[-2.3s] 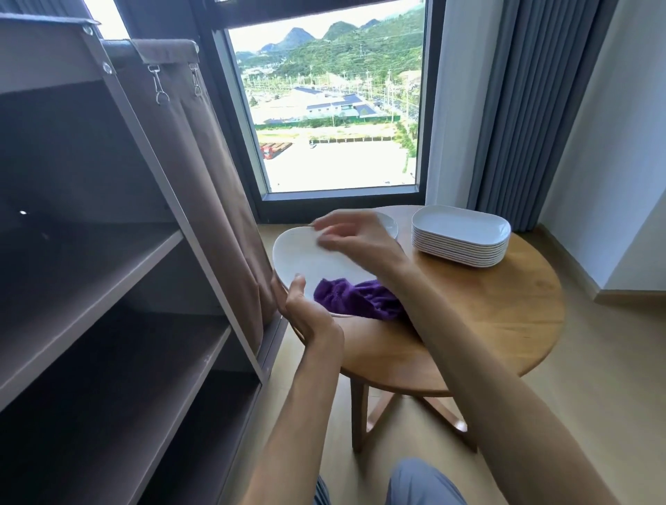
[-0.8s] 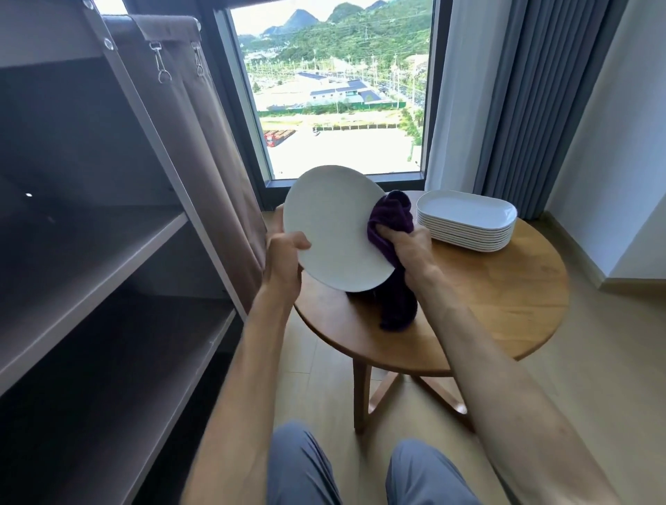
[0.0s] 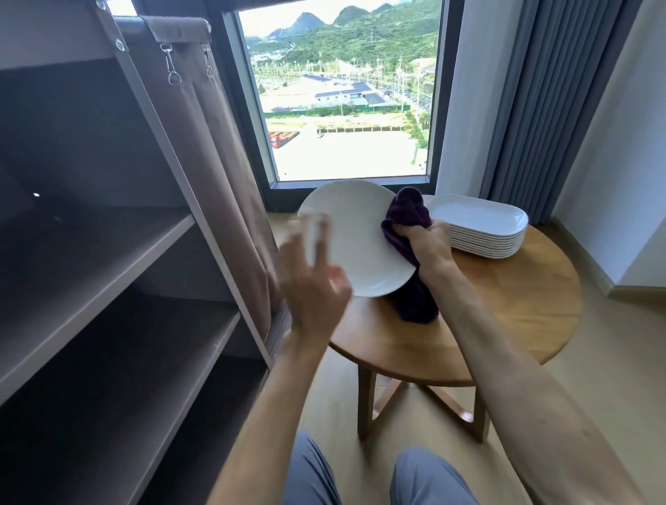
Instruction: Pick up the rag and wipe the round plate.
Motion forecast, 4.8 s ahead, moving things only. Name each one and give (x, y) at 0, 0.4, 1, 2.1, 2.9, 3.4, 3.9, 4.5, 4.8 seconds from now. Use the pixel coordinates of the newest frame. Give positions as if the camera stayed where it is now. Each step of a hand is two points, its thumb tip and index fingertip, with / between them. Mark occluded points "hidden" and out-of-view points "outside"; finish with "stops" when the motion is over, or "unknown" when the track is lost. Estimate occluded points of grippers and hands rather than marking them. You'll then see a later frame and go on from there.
purple rag: (408, 250) (412, 256) (415, 228) (409, 230) (382, 231) (398, 226) (416, 220) (420, 254) (408, 252)
round white plate: (356, 237) (361, 233) (362, 235) (354, 244) (355, 278) (359, 242) (363, 200) (367, 210) (378, 205)
left hand: (336, 269)/(331, 221) (380, 261)/(372, 260) (367, 235)/(368, 235) (358, 247)/(347, 235) (353, 257)/(351, 253) unknown
right hand: (389, 233)/(395, 230) (408, 195)/(396, 206) (398, 216)/(406, 215) (388, 181)/(383, 197) (369, 207)/(386, 228) unknown

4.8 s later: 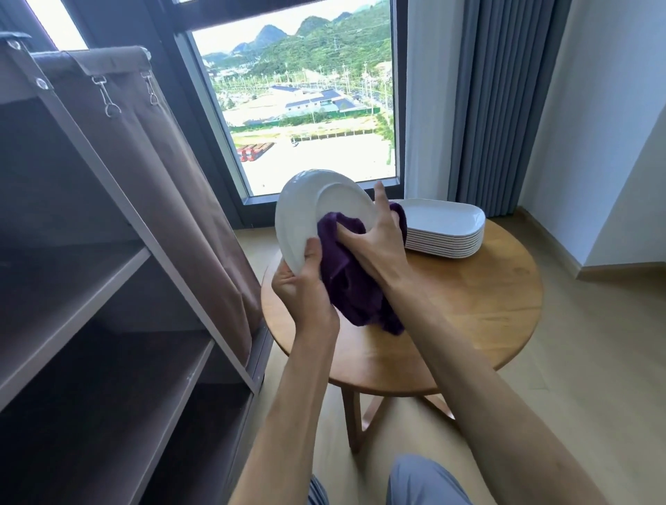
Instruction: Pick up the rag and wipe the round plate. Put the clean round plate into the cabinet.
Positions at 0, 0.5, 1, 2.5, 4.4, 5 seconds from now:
purple rag: (354, 271) (375, 303) (381, 318) (381, 318) (381, 318) (406, 296)
round white plate: (325, 224) (310, 226) (331, 270) outside outside hidden
left hand: (316, 236)/(317, 230) (308, 233)/(310, 232) (358, 291)/(339, 294) outside outside (317, 251)/(302, 258)
right hand: (326, 221)/(378, 179) (372, 265)/(372, 254) (360, 240)/(358, 235) outside (129, 265)/(108, 268) (384, 262)/(401, 260)

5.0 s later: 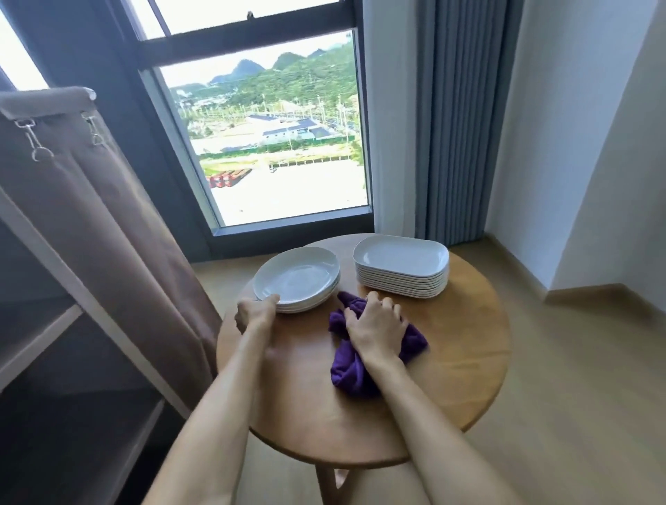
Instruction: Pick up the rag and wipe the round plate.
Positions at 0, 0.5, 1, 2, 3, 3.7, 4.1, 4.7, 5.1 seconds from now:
purple rag: (369, 349) (364, 329) (344, 272) (308, 308) (237, 307) (295, 343) (274, 367) (292, 327) (288, 368)
round white plate: (297, 274) (288, 275) (281, 274) (270, 303) (292, 339) (253, 307) (273, 307) (247, 299) (267, 296)
left hand: (279, 295)/(264, 302) (261, 294)/(263, 292) (271, 304)/(265, 292) (261, 353)/(246, 311) (238, 297)/(262, 285) (239, 303)/(213, 276) (245, 283)/(273, 285) (253, 318)/(207, 272) (244, 291)/(236, 271)
right hand: (348, 307)/(367, 303) (375, 285)/(385, 280) (308, 221)/(313, 209) (307, 307)/(322, 295) (247, 300)/(252, 283) (294, 309)/(305, 315) (253, 308)/(267, 318) (287, 305)/(294, 308) (259, 311)/(272, 323)

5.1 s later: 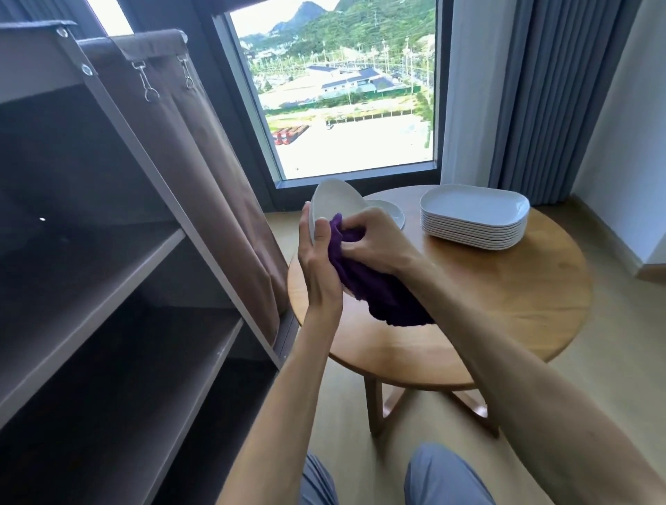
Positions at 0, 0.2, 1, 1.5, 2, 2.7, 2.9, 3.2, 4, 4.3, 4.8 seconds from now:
purple rag: (369, 279) (353, 231) (377, 286) (366, 219) (384, 290) (428, 245) (453, 224) (449, 215) (420, 184) (423, 226) (408, 220)
round white plate: (341, 229) (361, 252) (345, 237) (342, 225) (340, 222) (374, 239) (388, 246) (380, 262) (360, 241) (355, 237) (362, 243)
left hand: (324, 219)/(313, 204) (351, 247)/(335, 211) (322, 226)/(325, 223) (342, 248)/(302, 197) (338, 246)/(303, 204) (341, 276)/(353, 244) (343, 284)/(364, 257) (350, 281)/(372, 279) (343, 222)/(351, 211) (324, 222)/(328, 212) unknown
right hand: (334, 240)/(346, 252) (338, 198)/(345, 207) (335, 251)/(353, 259) (344, 182)/(349, 184) (344, 257)/(364, 260) (434, 221)/(418, 225) (460, 216)/(444, 218) (449, 198)/(453, 197) (409, 164)/(405, 181) (417, 216)/(403, 216) unknown

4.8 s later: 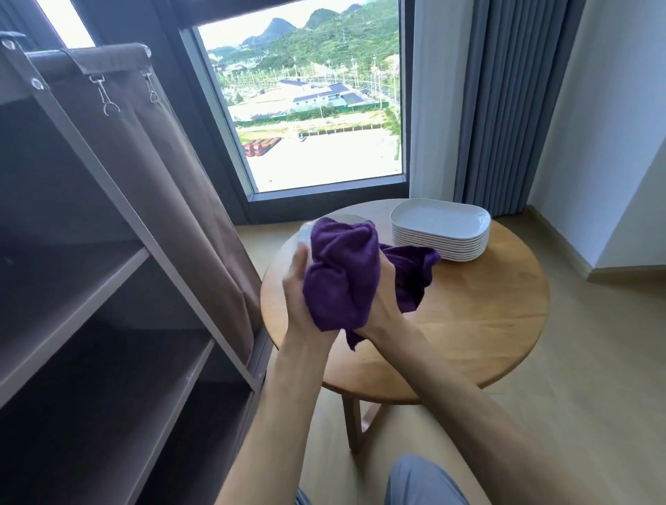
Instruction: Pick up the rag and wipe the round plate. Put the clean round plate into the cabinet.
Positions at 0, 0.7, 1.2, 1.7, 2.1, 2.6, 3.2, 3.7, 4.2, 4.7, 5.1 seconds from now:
purple rag: (378, 236) (357, 227) (346, 247) (356, 236) (376, 249) (347, 246) (387, 295) (395, 297) (385, 300) (396, 305) (385, 304)
round white plate: (334, 260) (345, 270) (300, 246) (327, 270) (324, 264) (337, 283) (345, 302) (350, 304) (346, 299) (327, 282) (322, 276)

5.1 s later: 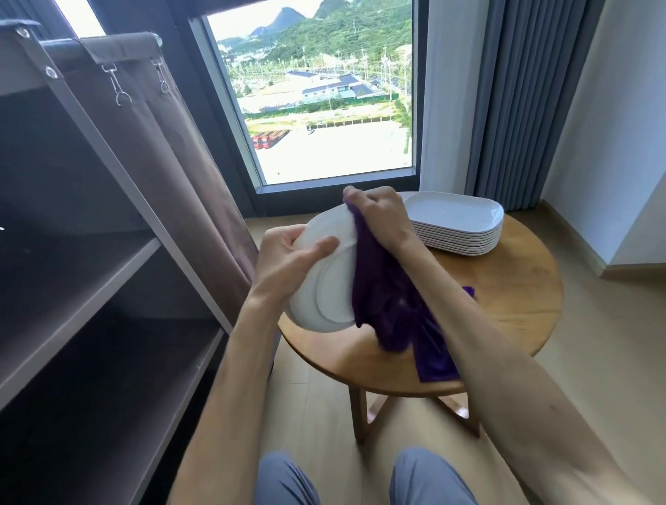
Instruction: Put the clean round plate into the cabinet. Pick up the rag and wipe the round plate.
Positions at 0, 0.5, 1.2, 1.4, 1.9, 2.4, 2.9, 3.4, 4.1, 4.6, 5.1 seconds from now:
purple rag: (393, 297) (403, 304) (432, 307) stops
round white plate: (331, 268) (335, 209) (198, 233) (94, 259) outside outside outside outside hidden hidden hidden
left hand: (335, 236)/(327, 245) (347, 226)/(322, 243) (227, 266)/(102, 222) (141, 301)/outside unknown
right hand: (347, 192)/(371, 220) (398, 199)/(391, 231) (267, 218)/(256, 200) (187, 236)/(179, 210) outside outside outside (236, 251)/(225, 256) (365, 276)/(375, 270) (371, 280)/(374, 271) (372, 273)/(370, 264)

